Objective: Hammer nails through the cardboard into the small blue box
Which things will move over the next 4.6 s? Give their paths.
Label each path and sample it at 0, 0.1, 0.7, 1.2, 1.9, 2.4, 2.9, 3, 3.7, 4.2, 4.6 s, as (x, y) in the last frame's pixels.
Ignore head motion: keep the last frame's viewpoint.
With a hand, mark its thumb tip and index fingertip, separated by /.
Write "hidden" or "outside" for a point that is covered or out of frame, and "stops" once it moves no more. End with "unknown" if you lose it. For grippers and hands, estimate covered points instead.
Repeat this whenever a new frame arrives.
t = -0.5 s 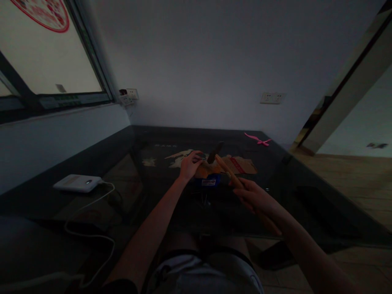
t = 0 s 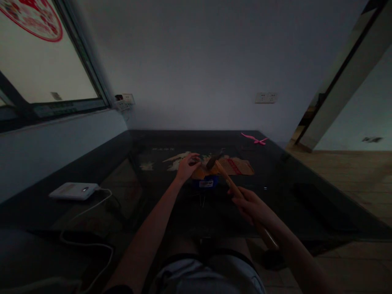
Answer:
hammer with wooden handle: (234, 188) (235, 188) (248, 203) (251, 207) (241, 200) (242, 192) (233, 165) (232, 166) (229, 169) (229, 173) (228, 173)
small metal nail: (200, 201) (200, 201) (199, 201) (198, 201) (201, 159) (202, 162) stops
left hand: (200, 164)/(199, 156) (199, 162)/(198, 154) (196, 206)/(199, 202) (196, 203)/(199, 203) (201, 157)/(200, 157) (202, 162)/(201, 160) stops
right hand: (232, 199)/(228, 194) (233, 200)/(230, 195) (251, 225)/(244, 218) (255, 232)/(249, 225) (243, 221)/(239, 214) (242, 209)/(238, 203) (233, 177)/(228, 173) (232, 178)/(228, 174) (228, 181)/(223, 175) stops

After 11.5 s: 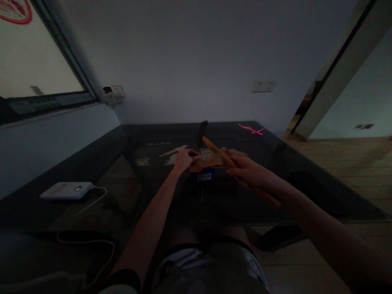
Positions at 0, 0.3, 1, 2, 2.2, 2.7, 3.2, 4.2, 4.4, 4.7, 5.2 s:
hammer with wooden handle: (228, 161) (228, 163) (226, 168) (228, 164) (226, 169) (228, 166) (231, 164) (239, 169) (238, 169) (230, 165) (226, 164)
right hand: (225, 173)/(221, 168) (226, 175)/(222, 170) (226, 177)/(222, 173) (227, 177)/(222, 172) (226, 180)/(222, 175) (227, 178)/(224, 174) (229, 177)/(224, 171) (239, 183)/(233, 176) (238, 184)/(232, 177) (229, 178)/(225, 173) (226, 176)/(222, 172)

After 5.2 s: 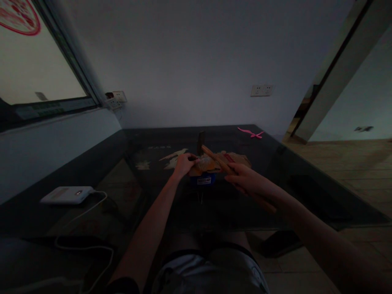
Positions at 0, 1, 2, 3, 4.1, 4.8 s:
hammer with wooden handle: (226, 167) (243, 195) (250, 206) (250, 199) (252, 158) (250, 161)
small metal nail: (198, 198) (198, 198) (201, 198) (196, 171) (200, 157) (201, 157)
left hand: (198, 161)/(197, 160) (197, 159)/(195, 152) (197, 199)/(201, 199) (195, 173)/(195, 171) (199, 156)/(198, 156) (200, 156)/(200, 156)
right hand: (225, 180)/(222, 176) (243, 210)/(238, 202) (250, 225)/(244, 218) (251, 216)/(245, 210) (247, 168)/(246, 162) (245, 170)/(243, 166)

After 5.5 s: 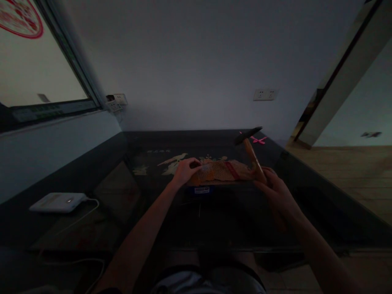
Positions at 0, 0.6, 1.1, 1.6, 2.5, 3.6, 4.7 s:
hammer with wooden handle: (259, 169) (234, 169) (231, 177) (233, 175) (233, 173) (230, 180) (248, 188)
right hand: (253, 180)/(252, 174) (232, 183)/(230, 178) (231, 188)/(227, 185) (233, 189)/(227, 183) (232, 189)/(227, 183) (231, 192)/(228, 190) (249, 207)/(242, 197)

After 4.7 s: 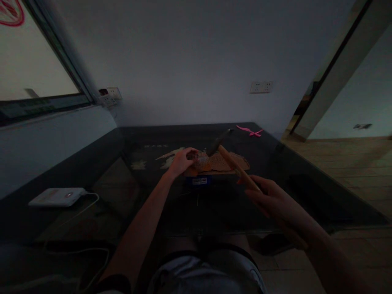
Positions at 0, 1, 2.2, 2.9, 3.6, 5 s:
hammer with wooden handle: (243, 176) (256, 213) (247, 208) (240, 185) (232, 161) (233, 165)
small metal nail: (198, 200) (195, 198) (201, 154) (200, 155) (199, 158) (200, 159)
left hand: (197, 159)/(198, 153) (193, 199)/(194, 200) (201, 155)/(202, 151) (199, 156)/(201, 153) (199, 159)/(199, 157) (199, 160)/(199, 158)
right hand: (243, 193)/(237, 185) (261, 239)/(252, 227) (251, 232)/(245, 221) unknown

